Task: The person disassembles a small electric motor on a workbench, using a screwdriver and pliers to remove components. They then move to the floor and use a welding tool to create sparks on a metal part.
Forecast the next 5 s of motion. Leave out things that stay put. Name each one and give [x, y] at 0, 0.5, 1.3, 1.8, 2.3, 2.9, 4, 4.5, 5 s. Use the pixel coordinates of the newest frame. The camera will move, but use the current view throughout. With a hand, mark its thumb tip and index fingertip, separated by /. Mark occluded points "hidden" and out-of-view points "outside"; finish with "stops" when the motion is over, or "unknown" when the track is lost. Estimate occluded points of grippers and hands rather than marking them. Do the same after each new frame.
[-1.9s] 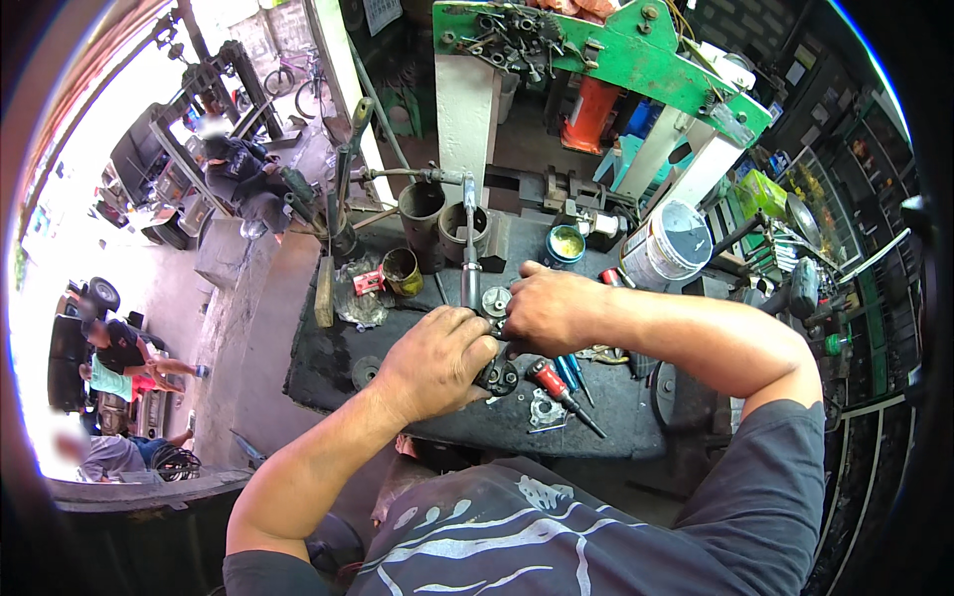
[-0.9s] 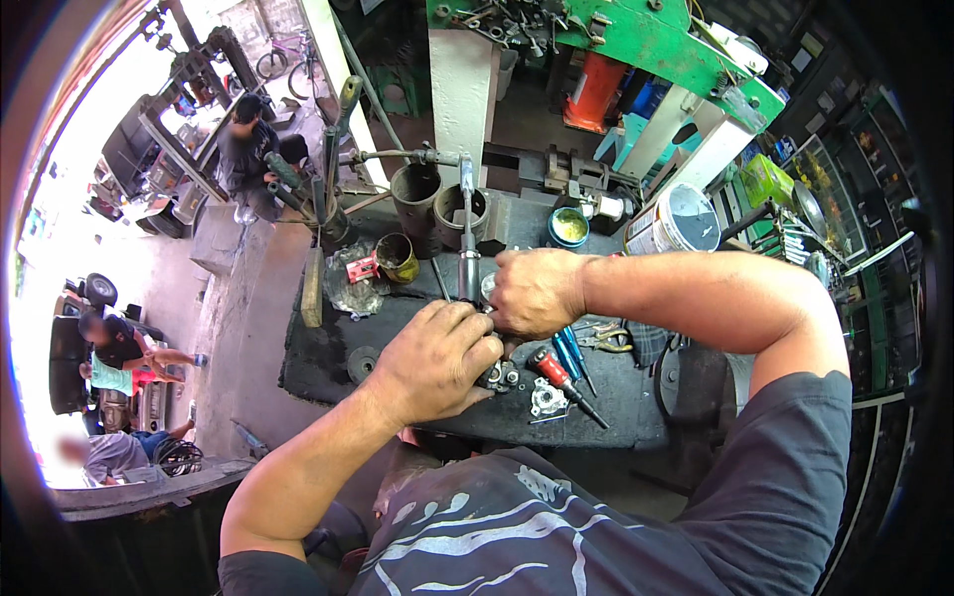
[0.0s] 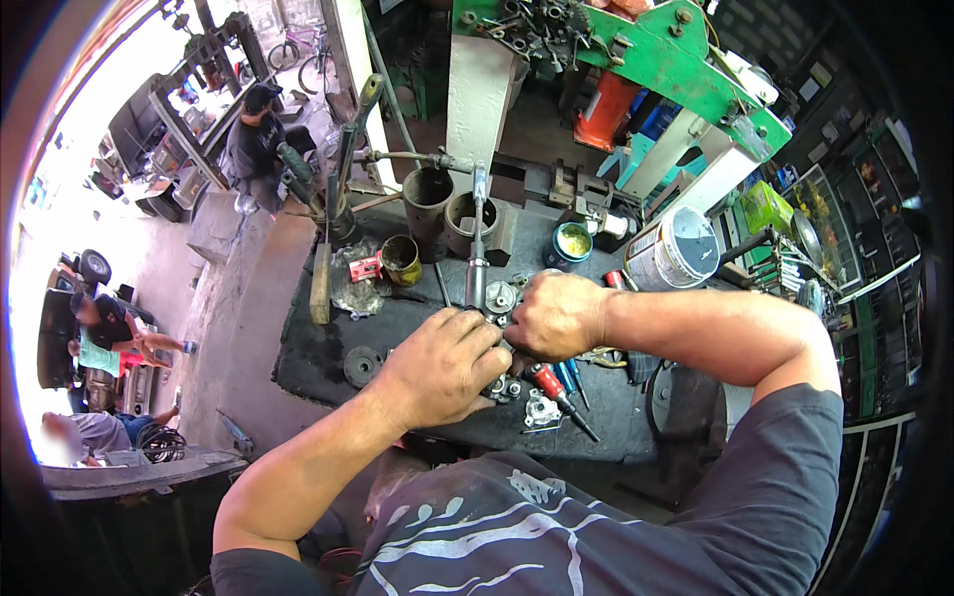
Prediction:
starter motor: [483, 370] [480, 364] [477, 369] [479, 371] [475, 359] [478, 360] [452, 348] [359, 461] outside
small metal wrench: [504, 326] [507, 334] [499, 329] [507, 334] [488, 323] [493, 325] [496, 400] hidden hidden
left hand: [480, 400]/[499, 355] [481, 397]/[501, 352] [480, 402]/[495, 341] [480, 400]/[497, 338] [483, 399]/[496, 342] [482, 404]/[491, 347] [470, 385]/[452, 324] [326, 495]/[351, 446] outside
right hand: [520, 365]/[532, 335] [522, 361]/[538, 340] [519, 373]/[538, 341] [520, 372]/[543, 347] [516, 352]/[514, 331] [518, 371]/[527, 335] [552, 405]/[590, 372] [419, 437]/[392, 423] [384, 586]/[405, 592]

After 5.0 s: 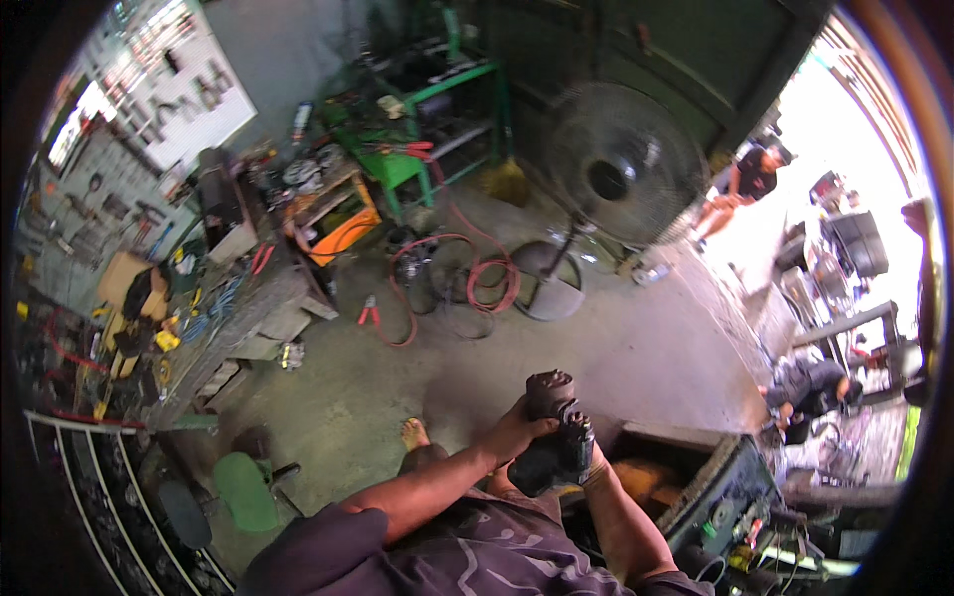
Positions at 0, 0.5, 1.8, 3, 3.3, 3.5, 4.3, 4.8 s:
starter motor: [555, 432] [388, 377] [369, 324] [380, 322] stops
red jumper cable clamp: [368, 311] [368, 311] [429, 337] [368, 343] stops
black jumper cable clamp: hidden [330, 284] [330, 284] [330, 284] [330, 284] [334, 286] [386, 305] [389, 307]
left hand: [554, 419]/[558, 393] [389, 398]/[373, 395] [363, 334]/[359, 327] [377, 325]/[374, 320] [379, 324]/[377, 320] [381, 325]/[380, 322] [377, 323]/[371, 315] [376, 325]/[371, 317]
right hand: [565, 420]/[536, 427] [395, 384]/[399, 380] [418, 350]/[425, 339] [383, 353]/[390, 356] [344, 282]/[339, 278] [343, 284]/[341, 281] [400, 311]/[400, 307] [397, 310]/[405, 314]

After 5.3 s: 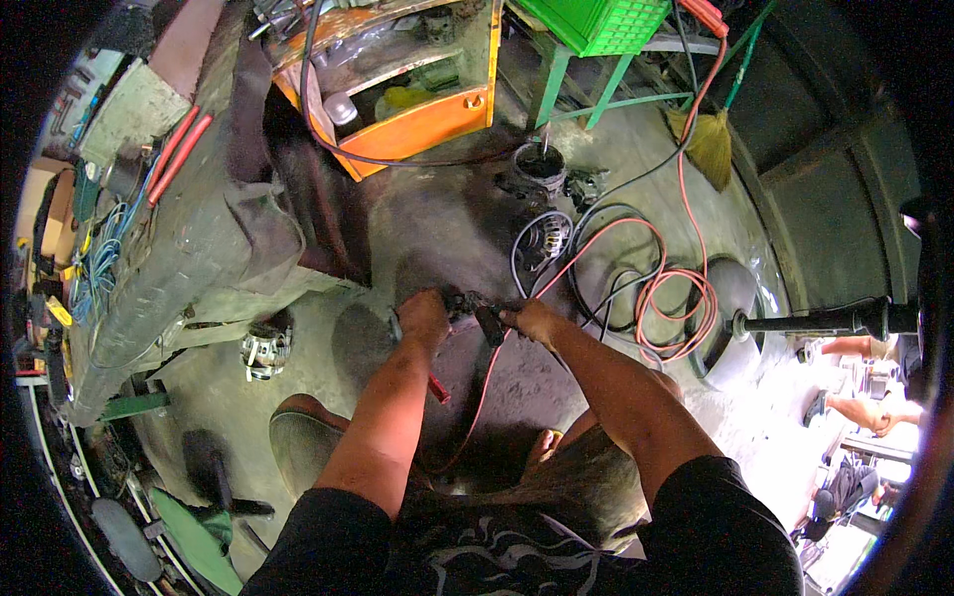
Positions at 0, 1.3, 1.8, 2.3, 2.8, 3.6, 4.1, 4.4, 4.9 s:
right hand: [496, 312]/[499, 317] [497, 325]/[496, 313] [500, 331]/[495, 312] [501, 332]/[497, 315] [500, 328]/[497, 318] [497, 332]/[497, 317] [501, 332]/[495, 314] [498, 334]/[492, 314] [483, 328]/[501, 331]

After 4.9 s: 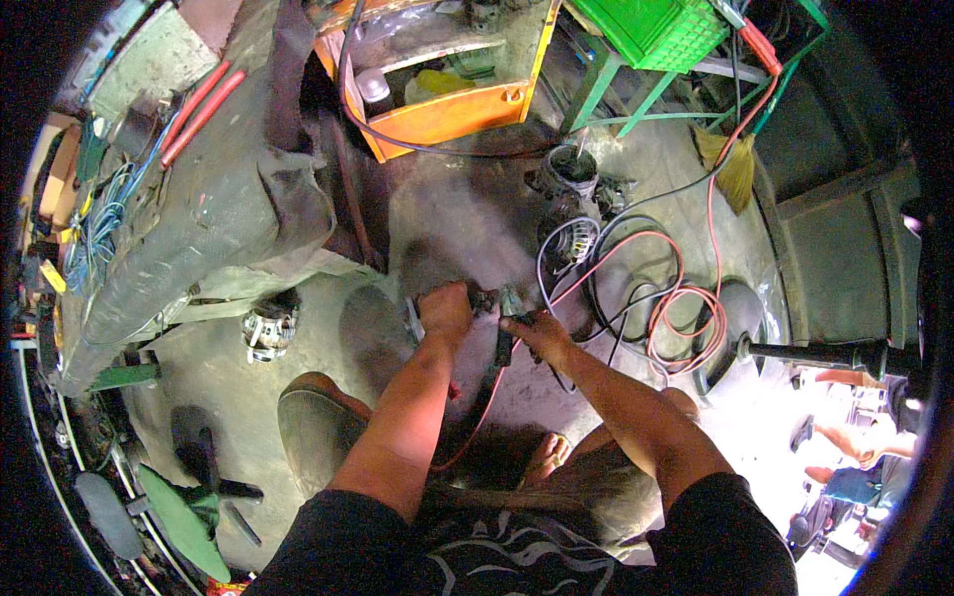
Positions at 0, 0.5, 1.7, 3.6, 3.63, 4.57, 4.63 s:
right hand: [501, 327]/[516, 332] [484, 332]/[511, 314] [483, 338]/[501, 312] stops

